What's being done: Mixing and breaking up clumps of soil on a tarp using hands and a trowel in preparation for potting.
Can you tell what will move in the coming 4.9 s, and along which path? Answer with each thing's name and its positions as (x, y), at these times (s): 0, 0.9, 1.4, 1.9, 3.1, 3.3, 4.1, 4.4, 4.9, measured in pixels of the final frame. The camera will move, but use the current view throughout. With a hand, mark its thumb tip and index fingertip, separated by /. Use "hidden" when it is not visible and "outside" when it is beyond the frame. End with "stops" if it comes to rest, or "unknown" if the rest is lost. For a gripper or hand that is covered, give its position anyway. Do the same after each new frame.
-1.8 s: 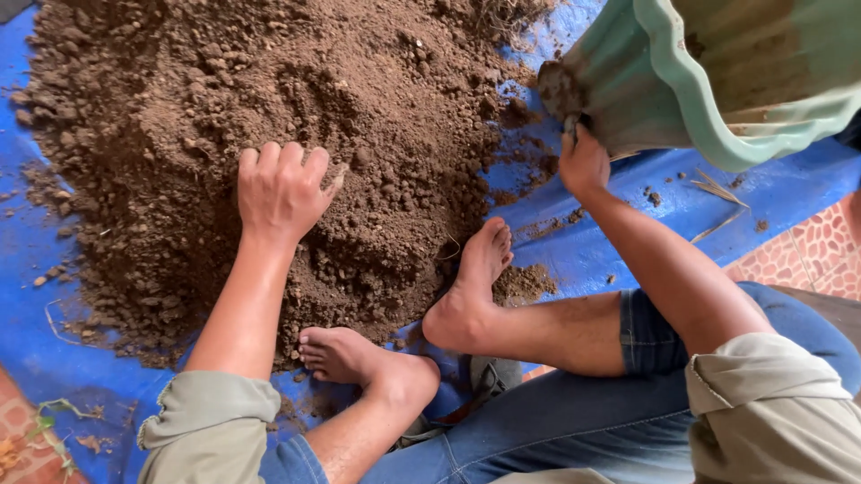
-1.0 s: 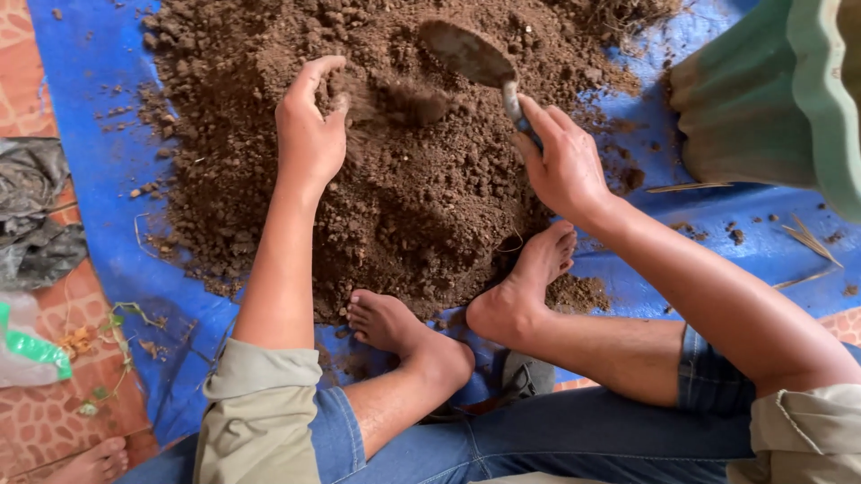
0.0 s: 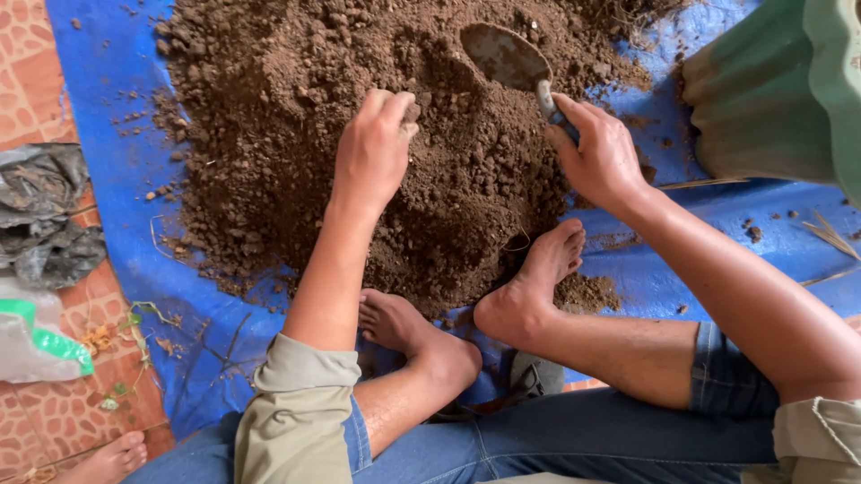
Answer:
metal garden trowel: (530, 75) (604, 17) outside (524, 31) (650, 97) (580, 126) (433, 100) (411, 14) outside
left hand: (407, 115)/(411, 100) (372, 97)/(333, 51) (384, 111)/(346, 72) (386, 115)/(346, 76) (479, 120)/(453, 71) (441, 118)/(422, 83) (387, 117)/(333, 79) (380, 97)/(329, 80) (429, 78)/(375, 23)
right hand: (554, 127)/(554, 92) (616, 62)/(619, 40) outside/(576, 12) (522, 32)/(524, 50) (663, 130)/(668, 114) (591, 154)/(588, 147) (436, 111)/(434, 89) (479, 72)/(450, 17) (595, 14)/(603, 5)

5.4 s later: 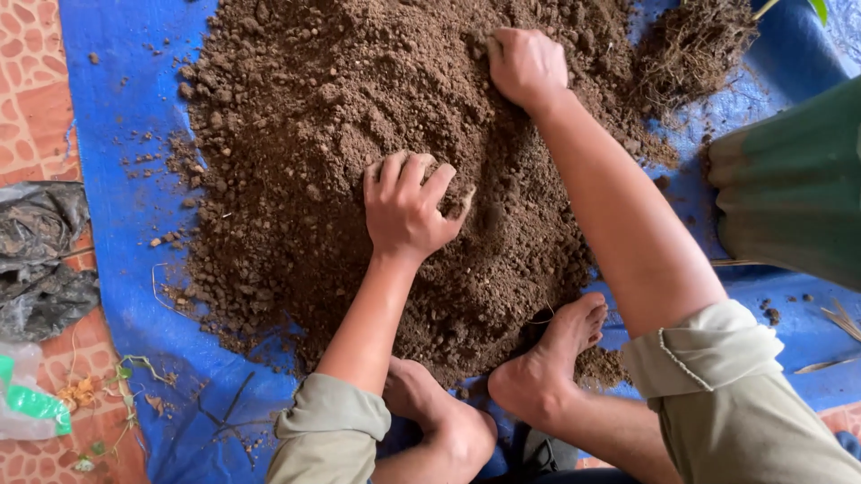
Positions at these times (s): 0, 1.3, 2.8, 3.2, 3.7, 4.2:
metal garden trowel: (490, 47) (649, 180) (592, 207) (608, 211) (616, 188) (609, 175)
left hand: (460, 182)/(445, 167) (390, 129)/(365, 101) (450, 213)/(474, 127) (502, 178)/(511, 105) (466, 235)/(462, 193) (401, 185)/(408, 149)
right hand: (504, 37)/(510, 62) (661, 219)/(674, 197) (616, 245)/(619, 221) (618, 247)/(628, 226) (629, 224)/(638, 205) (622, 215)/(631, 194)

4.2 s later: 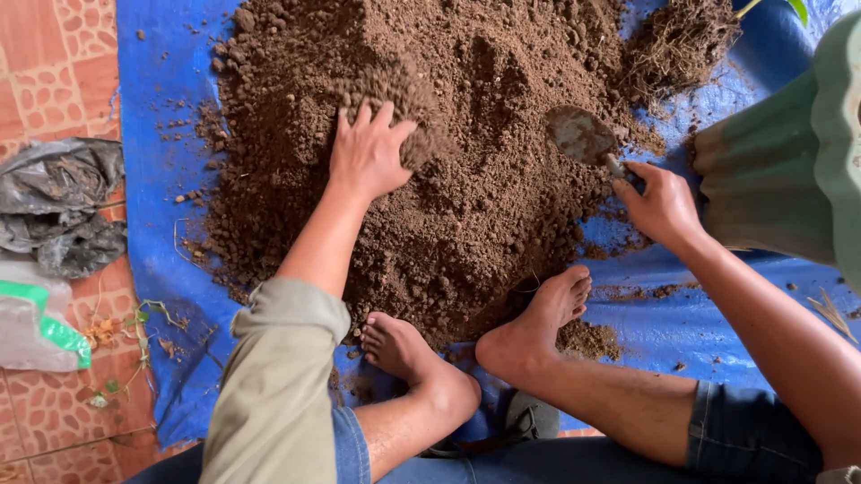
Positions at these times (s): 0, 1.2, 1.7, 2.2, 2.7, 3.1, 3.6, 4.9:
metal garden trowel: (600, 149) (586, 158) (583, 170) (584, 171) (584, 171) (583, 174) (581, 178) (570, 182)
left hand: (405, 162)/(411, 127) (438, 183)/(414, 154) (395, 248)/(398, 218) (415, 266)/(415, 204) (439, 162)/(478, 105) (455, 122)/(483, 63) (449, 222)/(460, 193) (342, 222)/(352, 196)
right hand: (614, 186)/(622, 168) (602, 191)/(608, 172) (599, 203)/(609, 181) (606, 202)/(608, 179) (606, 202)/(607, 178) (603, 205)/(603, 183) (604, 205)/(600, 182) (591, 211)/(596, 191)

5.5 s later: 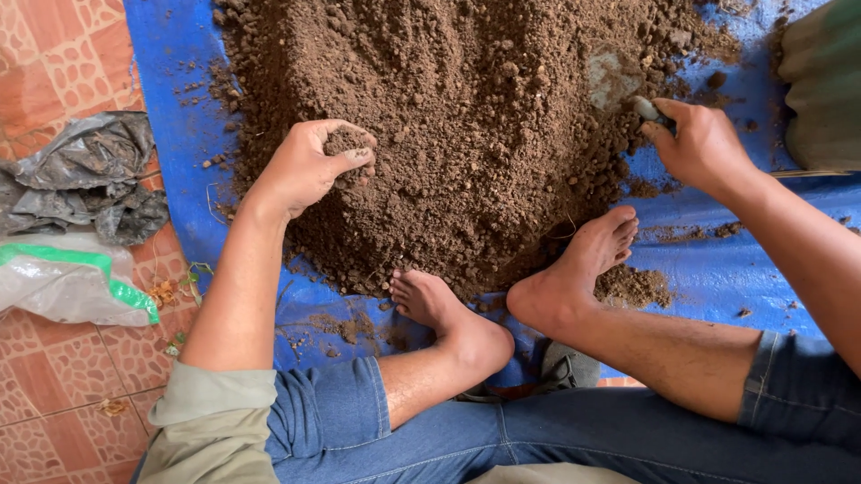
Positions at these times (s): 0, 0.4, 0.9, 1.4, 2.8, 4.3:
metal garden trowel: (631, 97) (630, 96) (629, 98) (630, 98) (636, 95) (660, 87)
left hand: (367, 160)/(372, 144) (380, 153)/(357, 152) (366, 150)/(361, 132) (362, 134)/(359, 123) (354, 129)/(357, 108) (530, 61)/(552, 41)
right hand: (655, 129)/(662, 103) (653, 128)/(659, 102) (654, 130)/(663, 104) (654, 130)/(661, 104) (661, 128)/(668, 99) (683, 122)/(686, 101)

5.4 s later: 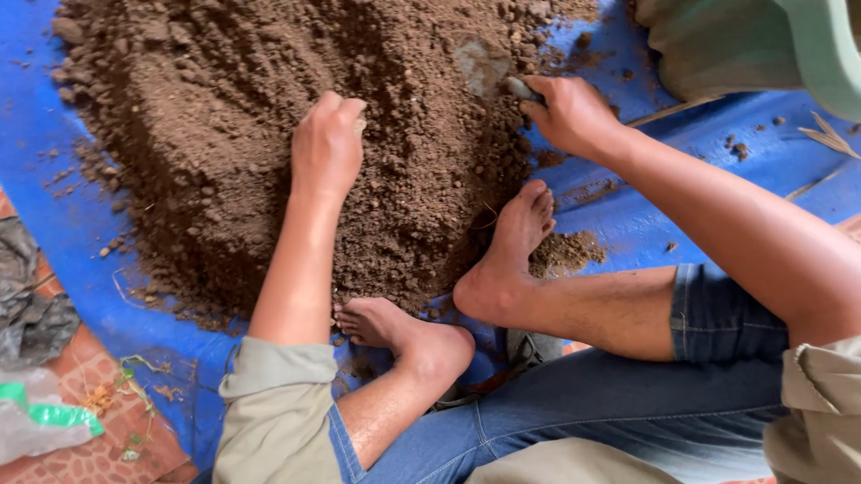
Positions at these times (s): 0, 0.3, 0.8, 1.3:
left hand: (352, 114)/(361, 106) (358, 117)/(371, 105) (489, 170)/(496, 166) (466, 145)/(475, 149)

